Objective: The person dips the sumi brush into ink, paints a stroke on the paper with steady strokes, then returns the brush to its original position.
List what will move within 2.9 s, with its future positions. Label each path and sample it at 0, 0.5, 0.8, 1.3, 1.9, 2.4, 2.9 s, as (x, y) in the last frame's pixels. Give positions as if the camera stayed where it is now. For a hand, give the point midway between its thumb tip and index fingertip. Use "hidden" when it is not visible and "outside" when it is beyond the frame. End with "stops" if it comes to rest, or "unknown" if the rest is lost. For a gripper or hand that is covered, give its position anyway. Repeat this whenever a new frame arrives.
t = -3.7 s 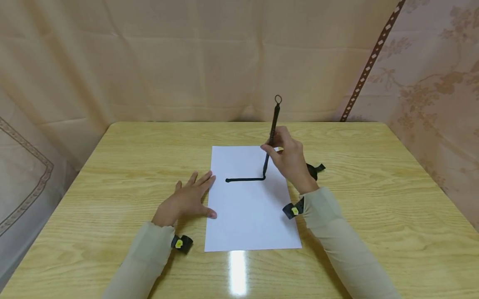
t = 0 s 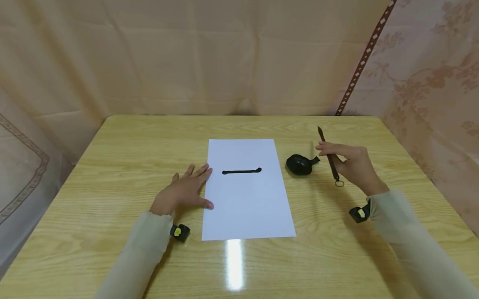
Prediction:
black sumi brush: (329, 157) (328, 175) (325, 180) (324, 185) (322, 189) stops
right hand: (323, 154) (325, 177) (323, 184) (322, 188) (321, 192) stops

